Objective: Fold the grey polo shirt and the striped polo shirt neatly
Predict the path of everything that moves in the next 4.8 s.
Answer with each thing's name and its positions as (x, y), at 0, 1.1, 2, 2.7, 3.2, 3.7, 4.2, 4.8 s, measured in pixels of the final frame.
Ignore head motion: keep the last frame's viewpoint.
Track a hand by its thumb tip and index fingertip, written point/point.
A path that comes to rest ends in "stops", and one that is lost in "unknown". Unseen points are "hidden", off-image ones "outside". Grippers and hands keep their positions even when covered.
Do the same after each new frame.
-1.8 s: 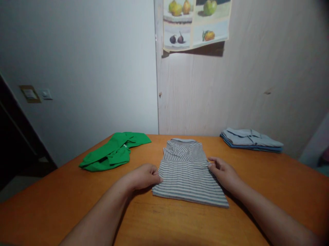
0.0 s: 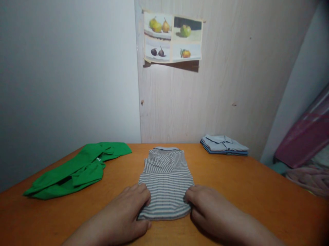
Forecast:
grey and white striped polo shirt: (166, 183) (169, 202) (170, 191) (169, 193) (168, 193) (169, 192) (170, 193) (175, 193)
left hand: (142, 222)/(146, 212) (135, 222)/(134, 217) (150, 192)/(156, 183) (146, 200)/(153, 184) (143, 194)/(143, 175) (165, 201)/(169, 183) (168, 206)/(170, 189) (169, 206)/(170, 190)
right hand: (197, 209)/(193, 211) (210, 209)/(202, 201) (192, 185)/(189, 173) (192, 187)/(188, 175) (190, 180)/(189, 173) (176, 205)/(174, 179) (176, 213)/(175, 185) (185, 165)/(186, 167)

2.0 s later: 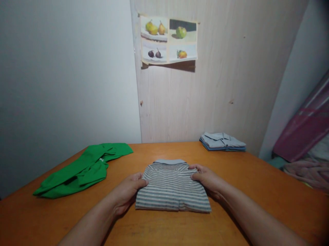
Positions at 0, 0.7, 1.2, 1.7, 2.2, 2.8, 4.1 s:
grey and white striped polo shirt: (171, 187) (170, 188) (170, 189) (170, 187) (172, 188) (176, 189) (164, 198)
left hand: (152, 187)/(157, 179) (148, 195)/(155, 181) (146, 190)/(145, 173) (166, 195)/(170, 179) (169, 200)/(171, 185) (170, 200)/(171, 186) (142, 181)/(140, 187)
right hand: (192, 180)/(189, 169) (191, 182)/(188, 171) (190, 176)/(189, 169) (176, 198)/(174, 176) (177, 206)/(176, 181) (184, 162)/(186, 164) (197, 210)/(186, 207)

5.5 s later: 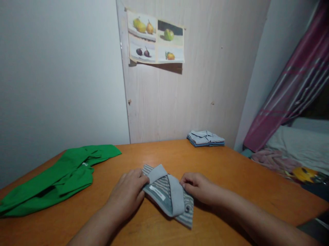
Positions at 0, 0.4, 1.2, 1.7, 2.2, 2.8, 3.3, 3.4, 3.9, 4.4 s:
grey and white striped polo shirt: (168, 195) (152, 208) (171, 210) (174, 209) (173, 200) (171, 200) (173, 215) (173, 215) (172, 215) (167, 190)
left hand: (143, 190)/(147, 190) (144, 176)/(141, 181) (150, 178)/(149, 184) (147, 203)/(148, 201) (150, 192)/(149, 195) (157, 184)/(154, 185) (147, 196)/(145, 195) (149, 201)/(148, 197) (143, 220)/(152, 213) (146, 155)/(144, 155)
right hand: (184, 188)/(182, 191) (170, 199)/(166, 204) (190, 184)/(187, 180) (187, 171)/(187, 173) (180, 176)/(181, 179) (182, 182)/(184, 180) (189, 185)/(187, 186) (190, 193)/(185, 188) (201, 209)/(187, 201) (180, 153)/(178, 152)

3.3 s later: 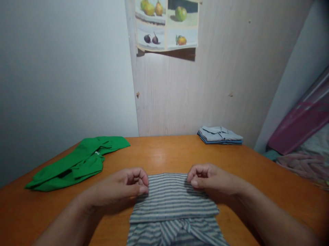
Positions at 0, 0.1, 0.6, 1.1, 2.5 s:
grey and white striped polo shirt: (173, 213) (173, 213) (171, 213) (169, 187) (166, 171)
left hand: (146, 191)/(146, 188) (149, 195)/(149, 191) (142, 212)/(152, 207) (150, 149)/(148, 149) (151, 133)/(151, 135)
right hand: (193, 185)/(191, 185) (193, 194)/(189, 186) (205, 211)/(190, 200) (186, 149)/(185, 147) (179, 134)/(179, 135)

